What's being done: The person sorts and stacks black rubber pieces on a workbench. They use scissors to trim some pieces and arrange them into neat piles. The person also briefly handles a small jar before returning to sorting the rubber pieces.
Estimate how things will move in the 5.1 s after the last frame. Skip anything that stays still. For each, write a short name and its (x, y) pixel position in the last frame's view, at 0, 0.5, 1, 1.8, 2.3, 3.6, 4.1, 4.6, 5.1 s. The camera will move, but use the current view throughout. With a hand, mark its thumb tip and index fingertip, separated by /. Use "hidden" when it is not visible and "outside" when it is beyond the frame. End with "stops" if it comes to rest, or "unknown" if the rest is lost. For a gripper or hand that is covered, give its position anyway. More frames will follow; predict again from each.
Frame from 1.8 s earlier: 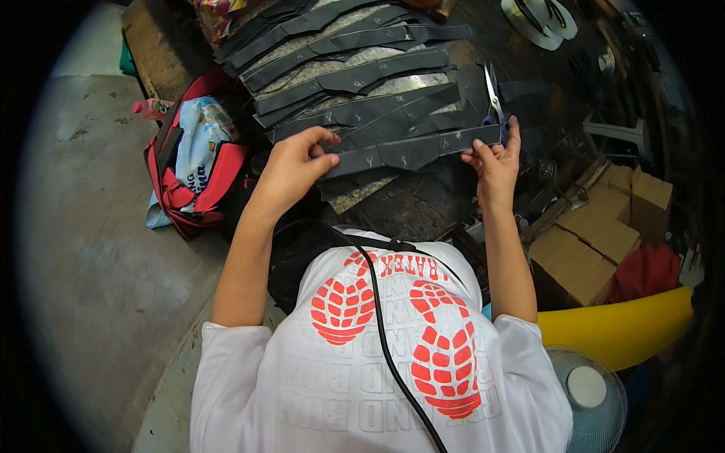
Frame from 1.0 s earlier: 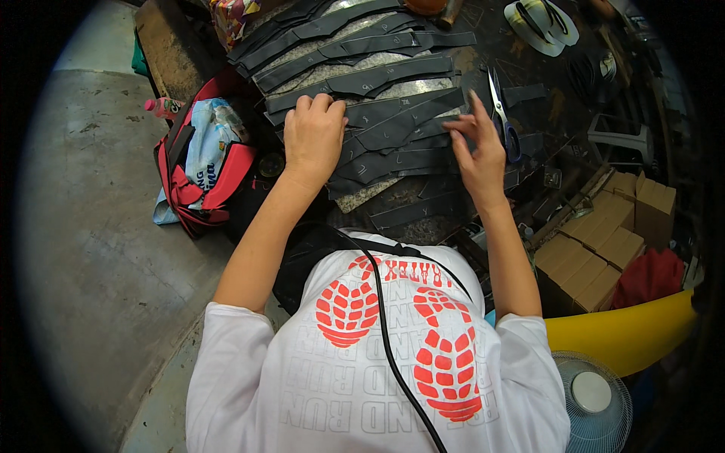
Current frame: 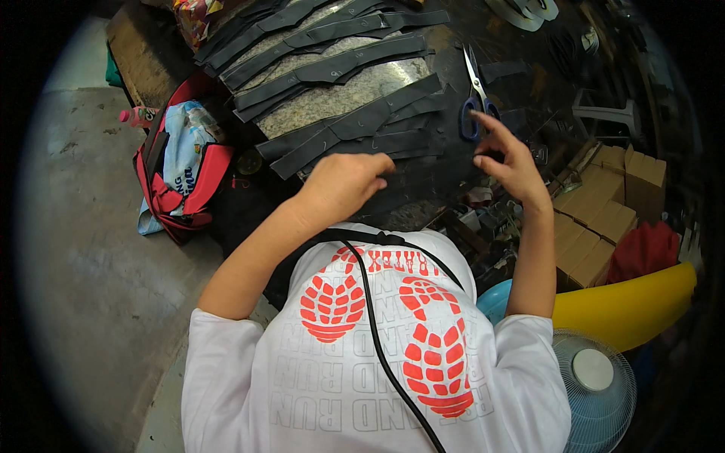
long black rubber strip: (425, 181) (437, 182) (409, 193) stops
long black rubber strip: (359, 122) (359, 122) (359, 122) (359, 122) (359, 122) (359, 122) (358, 94) stops
long black rubber strip: (346, 131) (346, 131) (346, 131) (346, 131) (346, 131) (346, 131) (346, 131) (353, 124) (368, 123)
short black rubber piece: (503, 70) (503, 70) (503, 70) (401, 96) (404, 149) (371, 120) hidden hidden hidden
left hand: (384, 183)/(386, 170) (376, 207)/(400, 197) (363, 203)/(372, 191) (409, 131)/(393, 100) (373, 177)/(379, 157) (337, 144)/(329, 132) (315, 106)/(310, 98) (316, 144)/(315, 125) (327, 141)/(330, 117)
right hand: (477, 160)/(472, 111) (477, 167)/(483, 128) (498, 87)/(517, 74) (419, 109)/(447, 65) (428, 100)/(438, 73) (410, 112)/(394, 62) (414, 72)/(403, 34) (419, 122)/(401, 89) (435, 128)/(410, 87)

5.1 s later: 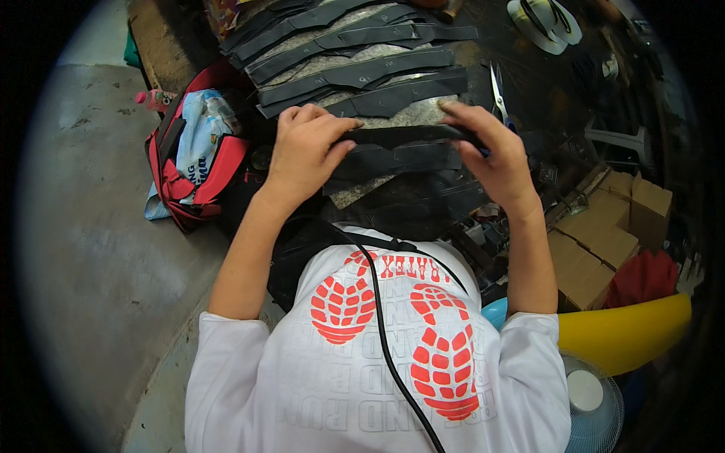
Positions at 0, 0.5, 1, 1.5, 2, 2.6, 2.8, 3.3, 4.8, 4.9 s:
long black rubber strip: (399, 136) (445, 207) (438, 203) stops
short black rubber piece: hidden (402, 158) (402, 158) (390, 163) (388, 176) (414, 161) (446, 154) (567, 138) (503, 100) (504, 100)
left hand: (349, 146)/(355, 123) (390, 217)/(403, 206) (357, 169)/(354, 154) (349, 172)/(351, 155) (354, 179)/(353, 158) (354, 185)/(357, 156) (352, 185)/(356, 155) (351, 187)/(357, 175) (345, 193)/(348, 173) (345, 193)/(348, 174)
right hand: (458, 145)/(439, 103) (483, 201)/(484, 166) (466, 168)/(466, 136) (430, 173)/(422, 136) (441, 177)/(437, 140) (444, 161)/(445, 124) (474, 152)/(479, 117) (556, 136)/(572, 111) (526, 107)/(545, 83) (524, 109)/(542, 83)

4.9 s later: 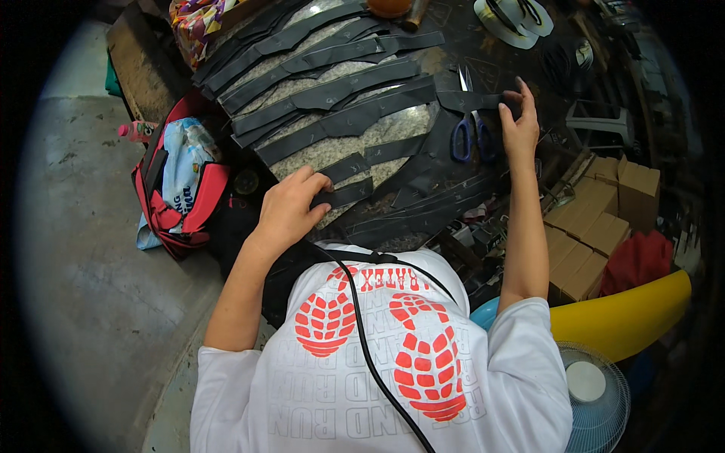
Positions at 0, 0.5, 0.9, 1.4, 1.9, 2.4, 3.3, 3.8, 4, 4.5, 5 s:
short black rubber piece: (471, 102) (465, 87) stops
short black rubber piece: (342, 169) (342, 169) (342, 169) (342, 169) (342, 169) (329, 172) (464, 51) (447, 65) stops
left hand: (324, 208)/(325, 190) (325, 204)/(324, 186) (326, 205)/(328, 189) (292, 185)/(291, 173) (282, 177)/(281, 170) (333, 178)/(329, 165) (336, 168)/(331, 159) (336, 166)/(332, 156) (336, 169)/(333, 156) (338, 196)/(337, 181) (318, 149)/(321, 131)
right hand: (497, 106)/(513, 78) (455, 139)/(470, 102) (443, 139)/(451, 103) (439, 144)/(444, 109) (431, 150)/(430, 116) (406, 158)/(408, 114) (485, 67)/(495, 43) (484, 74)/(491, 50) (474, 97)/(480, 69) (462, 146)/(470, 117) (415, 111)/(413, 70)

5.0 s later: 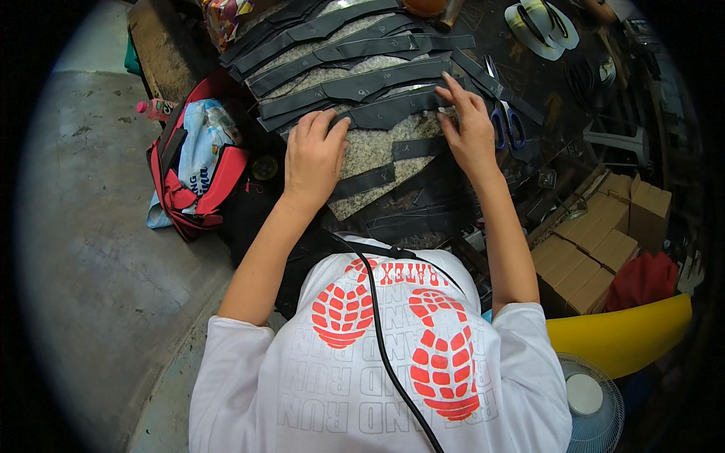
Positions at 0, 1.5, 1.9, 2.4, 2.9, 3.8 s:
short black rubber piece: (463, 151) (463, 151) (494, 167) (495, 167) (464, 159) (452, 122)
short black rubber piece: (361, 182) (361, 182) (361, 182) (361, 182) (385, 181) (372, 168)
left hand: (344, 143)/(349, 126) (334, 137)/(339, 121) (333, 143)/(337, 125) (373, 180)/(377, 156) (391, 189)/(390, 172) (362, 186)/(361, 164)
right hand: (443, 114)/(445, 74) (444, 189)/(466, 148) (478, 174)/(509, 145) (468, 175)/(492, 146) (456, 161)/(495, 132) (485, 122)/(513, 105)

